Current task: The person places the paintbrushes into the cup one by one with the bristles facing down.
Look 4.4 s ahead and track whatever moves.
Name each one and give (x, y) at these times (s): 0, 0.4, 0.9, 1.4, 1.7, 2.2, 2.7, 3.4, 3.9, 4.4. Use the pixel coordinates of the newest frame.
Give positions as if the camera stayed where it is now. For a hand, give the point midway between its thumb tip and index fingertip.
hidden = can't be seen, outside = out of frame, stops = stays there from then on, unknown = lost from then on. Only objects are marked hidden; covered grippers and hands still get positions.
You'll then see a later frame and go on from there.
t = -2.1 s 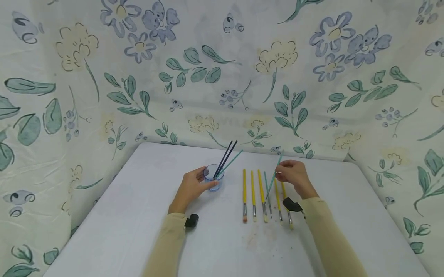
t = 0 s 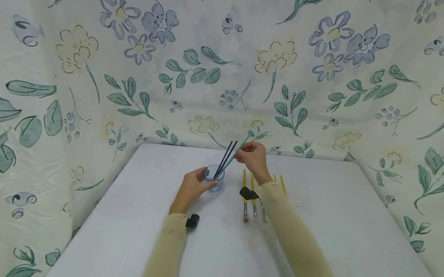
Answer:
teal paintbrush: (234, 155) (232, 157) (227, 164) stops
right hand: (227, 150) (225, 151) (224, 154) (236, 154) (247, 156) (266, 162) (276, 171) (277, 179) (275, 184) (274, 187)

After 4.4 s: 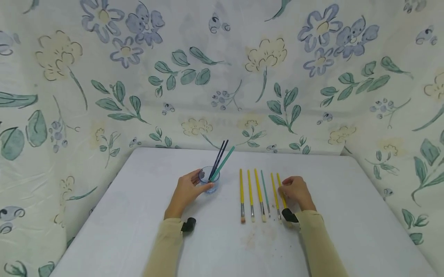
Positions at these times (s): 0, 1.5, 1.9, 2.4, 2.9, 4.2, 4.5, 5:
yellow paintbrush: (284, 199) (281, 200) (278, 196) (274, 187) (262, 175) (241, 157) (236, 156) (229, 156)
right hand: (269, 186) (271, 186) (270, 182) (266, 173) (257, 163) (237, 148) (231, 146) (223, 148)

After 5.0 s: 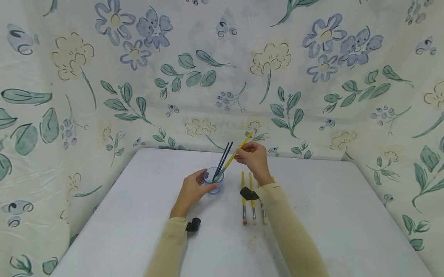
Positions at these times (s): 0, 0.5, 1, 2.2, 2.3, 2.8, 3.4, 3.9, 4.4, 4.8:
yellow paintbrush: (234, 155) (232, 159) (230, 161) (227, 164) stops
right hand: (228, 149) (223, 154) (222, 156) (254, 161) (257, 162) (265, 169) (266, 178) (264, 186) (264, 189) (264, 192)

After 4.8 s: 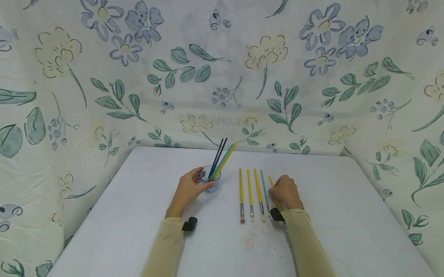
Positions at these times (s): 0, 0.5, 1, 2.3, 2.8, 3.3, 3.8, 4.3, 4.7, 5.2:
yellow paintbrush: (275, 198) (277, 197) (273, 194) (255, 172) (245, 163) (240, 156) (233, 154) (229, 156) (226, 158) (225, 159)
right hand: (261, 190) (262, 189) (262, 180) (250, 161) (240, 154) (234, 149) (226, 148) (221, 150) (219, 153) (218, 155)

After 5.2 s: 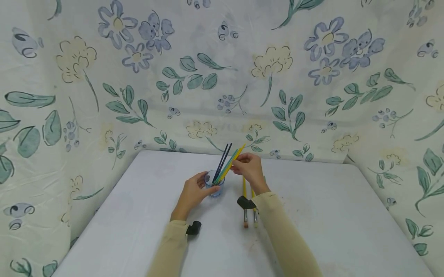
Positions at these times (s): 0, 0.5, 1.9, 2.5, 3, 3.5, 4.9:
right hand: (223, 159) (223, 159) (259, 172) (262, 180) (260, 187) (257, 189) (261, 195)

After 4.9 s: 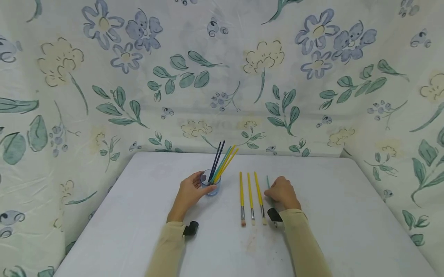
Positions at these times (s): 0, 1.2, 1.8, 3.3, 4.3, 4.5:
thin teal paintbrush: (271, 196) (258, 177) (248, 163) (228, 163) stops
right hand: (258, 192) (251, 167) (242, 156) (218, 157) (216, 160) (216, 161)

